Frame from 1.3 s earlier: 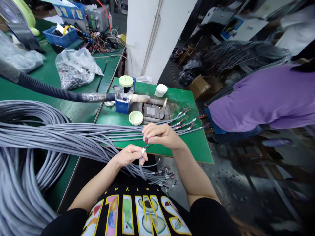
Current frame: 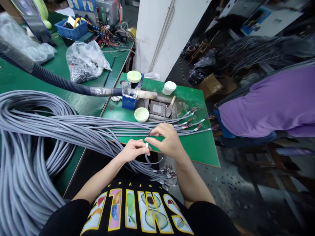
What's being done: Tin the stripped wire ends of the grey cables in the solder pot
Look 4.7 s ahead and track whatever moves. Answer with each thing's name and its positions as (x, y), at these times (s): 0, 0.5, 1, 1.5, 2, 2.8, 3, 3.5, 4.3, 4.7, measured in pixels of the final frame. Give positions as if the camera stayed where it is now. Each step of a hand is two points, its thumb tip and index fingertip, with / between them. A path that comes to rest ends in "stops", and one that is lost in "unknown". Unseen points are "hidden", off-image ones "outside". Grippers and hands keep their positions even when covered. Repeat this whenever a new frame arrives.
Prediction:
grey cable with white sleeve and stripped wire ends: (147, 145) (144, 146) (148, 146) (145, 141) (141, 139) (145, 146) (143, 139) (139, 138) (143, 142) (141, 140)
left hand: (151, 149)/(150, 153) (148, 149)/(149, 153) (151, 151)/(152, 152) (148, 144)/(148, 144) (141, 141)/(147, 143) (146, 143)/(148, 147) (145, 141)/(147, 145) (139, 139)/(144, 141) (145, 145)/(149, 149) (142, 142)/(146, 146)
right hand: (146, 137)/(152, 138) (166, 120)/(167, 125) (158, 127)/(163, 132) (147, 132)/(146, 139) (148, 134)/(145, 132) (141, 131)/(143, 133) (144, 131)/(145, 136) (148, 133)/(146, 135) (143, 131)/(144, 136) (149, 131)/(148, 137)

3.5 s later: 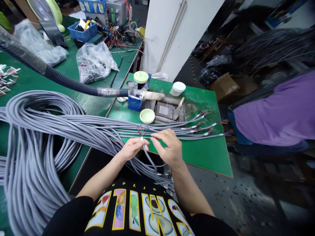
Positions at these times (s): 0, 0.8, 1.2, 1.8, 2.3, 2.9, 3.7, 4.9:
grey cable with white sleeve and stripped wire ends: (143, 141) (147, 145) (145, 143) (151, 153) (150, 146) (145, 142) (162, 105) (160, 103)
left hand: (143, 142)/(148, 144) (149, 148)/(153, 153) (146, 146)/(150, 150) (152, 149)/(154, 152) (151, 148)/(155, 149) (144, 141)/(148, 143) (155, 162)/(154, 166) (153, 152)/(151, 155)
right hand: (153, 137)/(150, 138) (147, 134)/(149, 139) (153, 135)/(153, 140) (147, 136)/(150, 140) (154, 135)/(155, 140) (158, 148)/(149, 146) (162, 104)/(159, 103) (161, 101)/(158, 101)

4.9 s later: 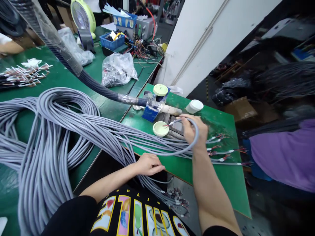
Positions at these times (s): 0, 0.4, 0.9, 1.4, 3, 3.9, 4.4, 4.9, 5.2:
grey cable with white sleeve and stripped wire ends: (181, 119) (204, 120) (201, 121) (196, 121) (154, 165) (155, 161) (174, 151) (188, 145) (193, 142)
left hand: (165, 168)/(161, 171) (166, 167)/(161, 170) (166, 167)/(162, 170) (166, 168)/(162, 171) (150, 151)/(146, 152) (147, 157)/(146, 153) (150, 151)/(149, 147) (149, 150)/(150, 151) (150, 151)/(150, 151)
right hand: (183, 119)/(179, 118) (205, 119)/(201, 118) (199, 119)/(196, 118) (195, 118)/(192, 118) (154, 169)/(151, 173) unknown

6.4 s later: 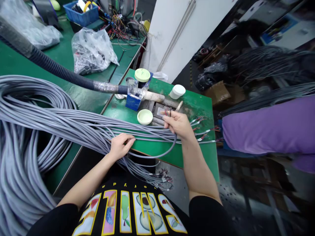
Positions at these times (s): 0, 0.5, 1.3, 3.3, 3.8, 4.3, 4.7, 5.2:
grey cable with white sleeve and stripped wire ends: (174, 130) (148, 137) (143, 138) hidden hidden (178, 127) (176, 125) (175, 125)
left hand: (134, 139)/(135, 139) (143, 136)/(140, 135) (135, 136)/(134, 136) (132, 135)/(132, 132) (130, 135)/(131, 133) stops
right hand: (162, 116)/(160, 114) (139, 138)/(135, 121) (135, 136)/(140, 141) unknown

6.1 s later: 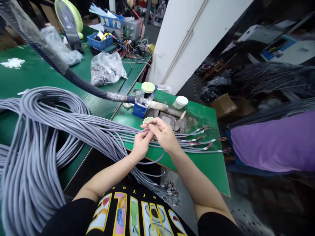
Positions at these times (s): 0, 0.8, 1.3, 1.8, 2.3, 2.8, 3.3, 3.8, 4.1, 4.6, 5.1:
grey cable with white sleeve and stripped wire ends: (163, 151) (150, 144) (149, 145) (149, 146) (149, 147) (149, 147) (151, 146) (149, 145) (147, 145) (148, 145) (153, 142)
left hand: (153, 132)/(157, 135) (149, 138)/(152, 141) (147, 138)/(149, 144) (148, 138)/(147, 147) (149, 138)/(147, 148) (149, 138)/(147, 147) (149, 141)/(150, 140) (138, 135)/(139, 133) (138, 133)/(138, 134) (138, 134)/(136, 135) (140, 138)/(140, 138)
right hand: (150, 124)/(149, 124) (151, 147)/(150, 155) (150, 147)/(150, 155) (151, 148)/(150, 157) (152, 148)/(150, 157) (152, 148)/(150, 157) (153, 147)/(152, 156) (152, 148)/(151, 157) (151, 149)/(150, 157) (151, 147)/(150, 155) (151, 146)/(148, 146)

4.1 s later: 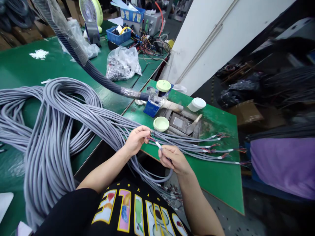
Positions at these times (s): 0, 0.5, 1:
grey cable with white sleeve and stripped wire ends: (158, 145) (159, 144) (164, 142)
right hand: (162, 149)/(160, 157) (162, 147)/(160, 155) (162, 146)/(158, 145)

